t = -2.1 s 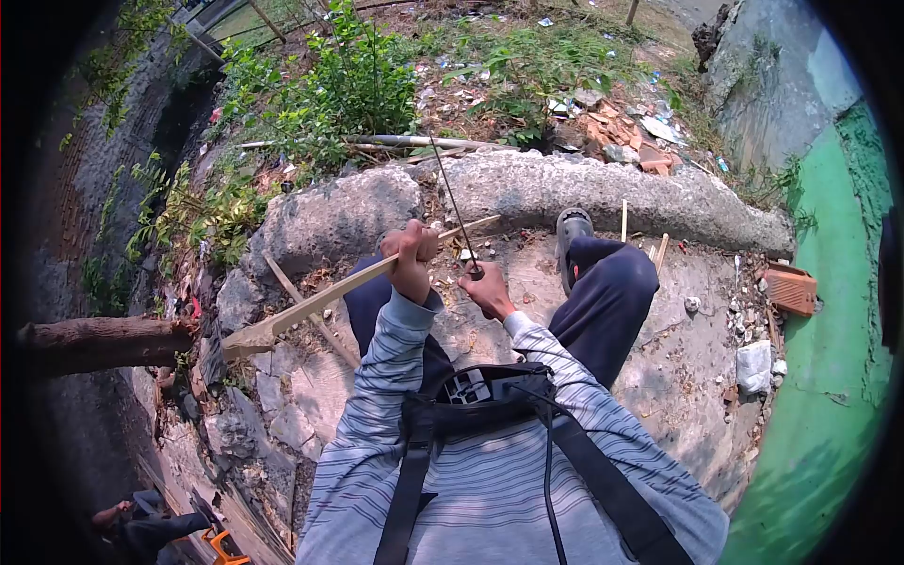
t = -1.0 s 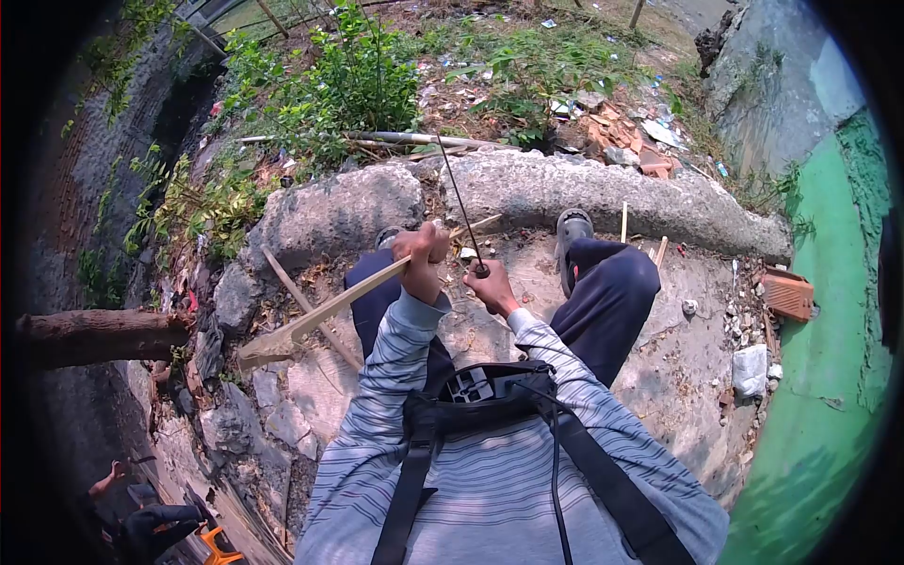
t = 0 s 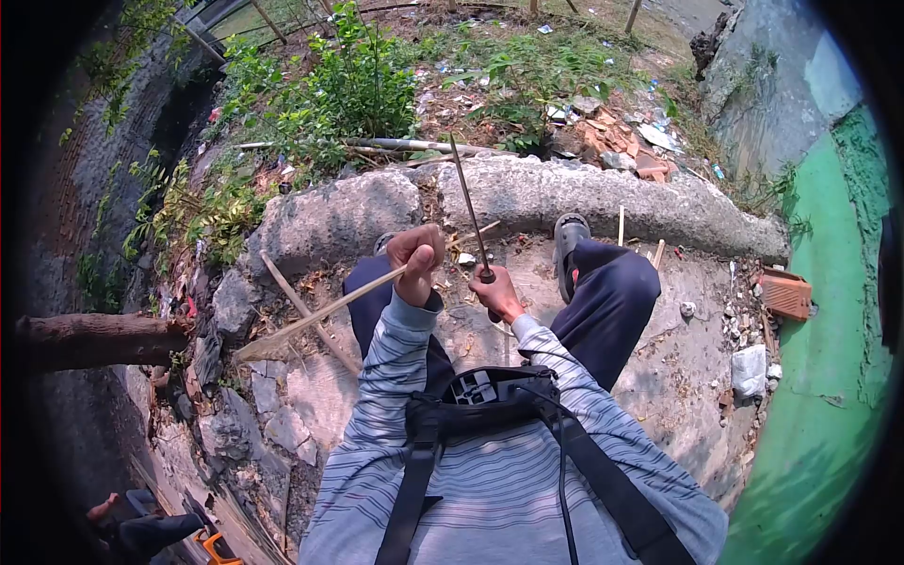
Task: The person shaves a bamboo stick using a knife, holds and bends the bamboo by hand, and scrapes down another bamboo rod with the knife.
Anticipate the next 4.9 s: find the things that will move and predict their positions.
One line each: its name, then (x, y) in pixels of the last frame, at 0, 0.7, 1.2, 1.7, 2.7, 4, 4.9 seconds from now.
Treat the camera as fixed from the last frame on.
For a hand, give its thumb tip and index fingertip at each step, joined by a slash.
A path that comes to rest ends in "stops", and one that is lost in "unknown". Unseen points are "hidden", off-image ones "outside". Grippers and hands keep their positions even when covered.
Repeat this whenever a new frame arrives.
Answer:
tapered bamboo stick: (379, 281) (380, 287) (378, 279) (378, 291) (377, 292) (373, 290) (359, 285)
long knife with dark handle: (473, 219) (457, 227) (460, 221) (459, 225) (443, 222) (454, 218) (481, 240)
left hand: (423, 243)/(422, 266) (404, 248)/(423, 273) (390, 240)/(416, 261) (393, 247)/(416, 272) (392, 250)/(413, 273) (389, 247)/(413, 272) (382, 235)/(402, 266)
right hand: (471, 281)/(478, 286) (459, 288)/(466, 291) (458, 286)/(468, 288) (454, 286)/(465, 290) (449, 280)/(458, 282) (456, 278)/(464, 280) (474, 280)/(481, 286)

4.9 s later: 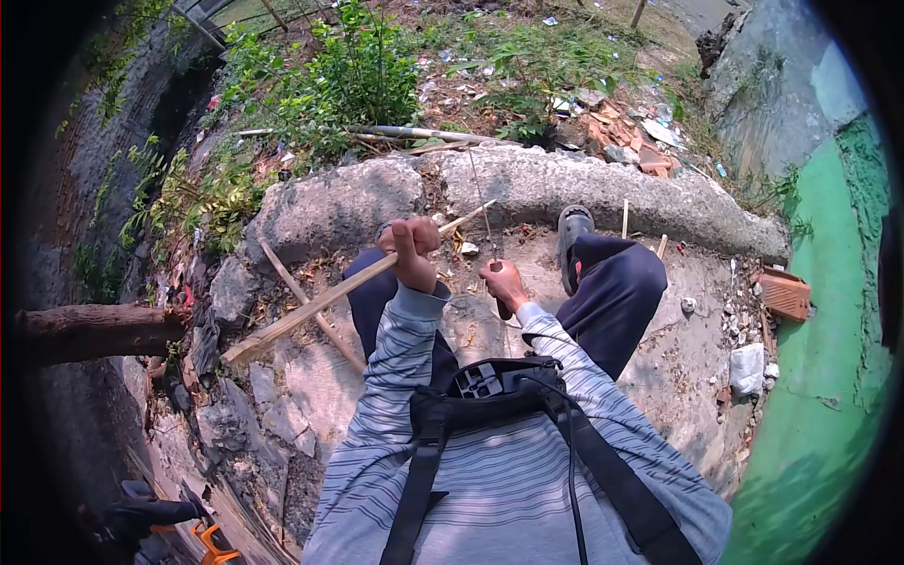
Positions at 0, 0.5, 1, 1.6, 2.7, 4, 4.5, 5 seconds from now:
tapered bamboo stick: (367, 273) (382, 271) (379, 279) (383, 283) (390, 278) (391, 279) (387, 274) (375, 280)
long knife with dark handle: (487, 229) (458, 222) (462, 217) (476, 220) (455, 210) (476, 212) (454, 208) (460, 215)
left hand: (394, 221)/(412, 254) (398, 226)/(417, 255) (403, 234)/(419, 260) (413, 236)/(422, 263) (411, 233)/(421, 259) (433, 234)/(425, 263) (421, 229)/(423, 258) (408, 226)/(413, 258)
right hand: (479, 270)/(487, 276) (463, 280)/(473, 279) (463, 276)/(472, 277) (466, 269)/(475, 273) (462, 270)/(472, 273) (472, 267)/(480, 273) (473, 268)/(480, 258) (478, 268)/(492, 265)

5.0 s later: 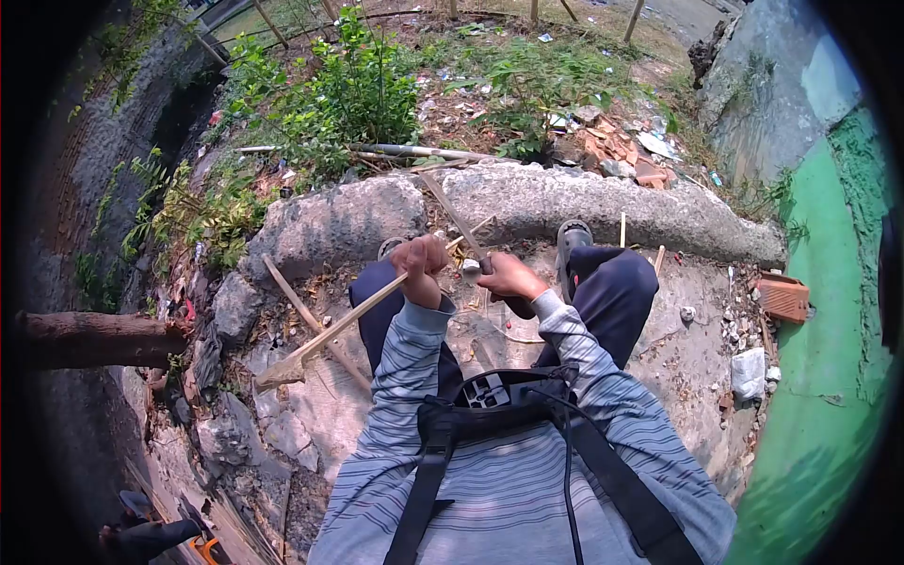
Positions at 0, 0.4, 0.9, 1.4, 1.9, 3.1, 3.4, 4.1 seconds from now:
long knife with dark handle: (463, 230) (466, 231) (475, 230) (461, 235) (453, 227) (448, 222) (444, 222) (462, 215)
right hand: (481, 281)/(494, 279) (496, 280)/(505, 253) (482, 271)/(497, 241) (476, 245)/(470, 241) (468, 274)/(477, 236) (467, 271)/(476, 239) (465, 273)/(472, 243) (472, 260)/(482, 233)

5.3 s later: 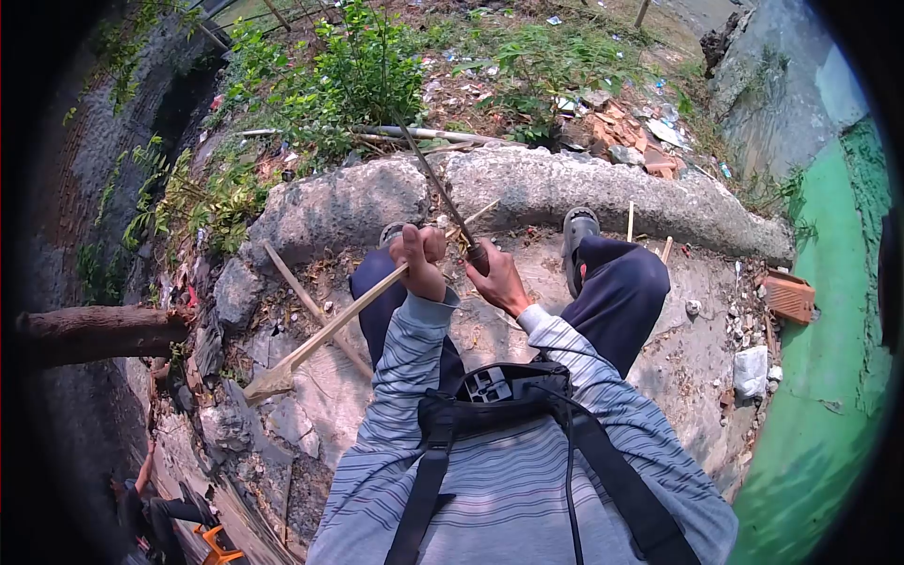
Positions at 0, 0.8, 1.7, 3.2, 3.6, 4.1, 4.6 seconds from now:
tapered bamboo stick: (381, 285) (381, 290) (379, 284) (354, 184) (349, 176) stops
long knife with dark handle: (452, 210) (459, 196) (453, 207) (478, 206) stops
left hand: (402, 226)/(419, 261) (399, 224)/(417, 262) (393, 225)/(413, 260) (399, 143)/(408, 188) (386, 134)/(396, 180) stops
right hand: (469, 264)/(477, 256) (466, 255)/(473, 247) (468, 253)/(473, 245) (487, 253)/(492, 249) (486, 251)/(492, 247) (488, 259)/(491, 252) (488, 260)/(492, 255)

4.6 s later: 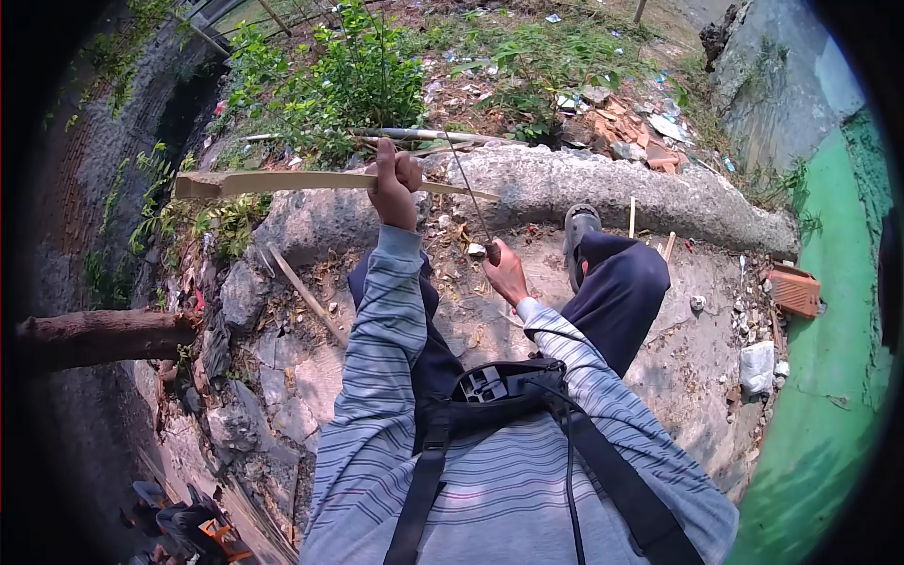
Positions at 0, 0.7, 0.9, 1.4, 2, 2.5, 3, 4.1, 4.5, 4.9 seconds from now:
long knife with dark handle: (476, 208) (488, 218) (479, 212) (506, 244) (483, 211) (478, 208) (484, 211) (484, 213) (491, 219) (492, 221)
right hand: (487, 258)/(491, 252) (496, 262)/(500, 255) (489, 261)/(495, 256) (504, 272)/(509, 271) (489, 259)/(494, 257) (485, 260)/(489, 256) (490, 261)/(494, 261) (490, 261)/(495, 259) (495, 264)/(498, 259) (493, 268)/(496, 264)

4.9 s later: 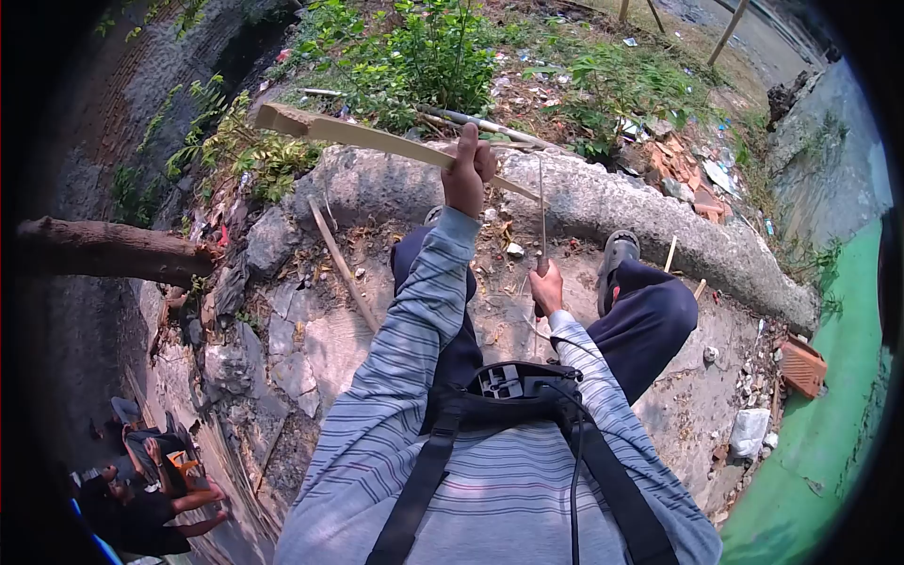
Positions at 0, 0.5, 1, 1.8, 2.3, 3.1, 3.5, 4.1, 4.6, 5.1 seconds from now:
long knife with dark handle: (542, 226) (532, 209) (531, 203) (535, 207) (531, 205) (536, 207) (543, 223) (549, 243) (539, 210) (539, 216)
right hand: (533, 272)/(537, 269) (522, 253)/(528, 253) (524, 254)/(529, 250) (526, 256)/(532, 251) (525, 253)/(531, 248) (525, 253)/(530, 250) (533, 262)/(537, 259) (537, 274)/(541, 275) (531, 256)/(537, 253) (529, 264)/(535, 261)

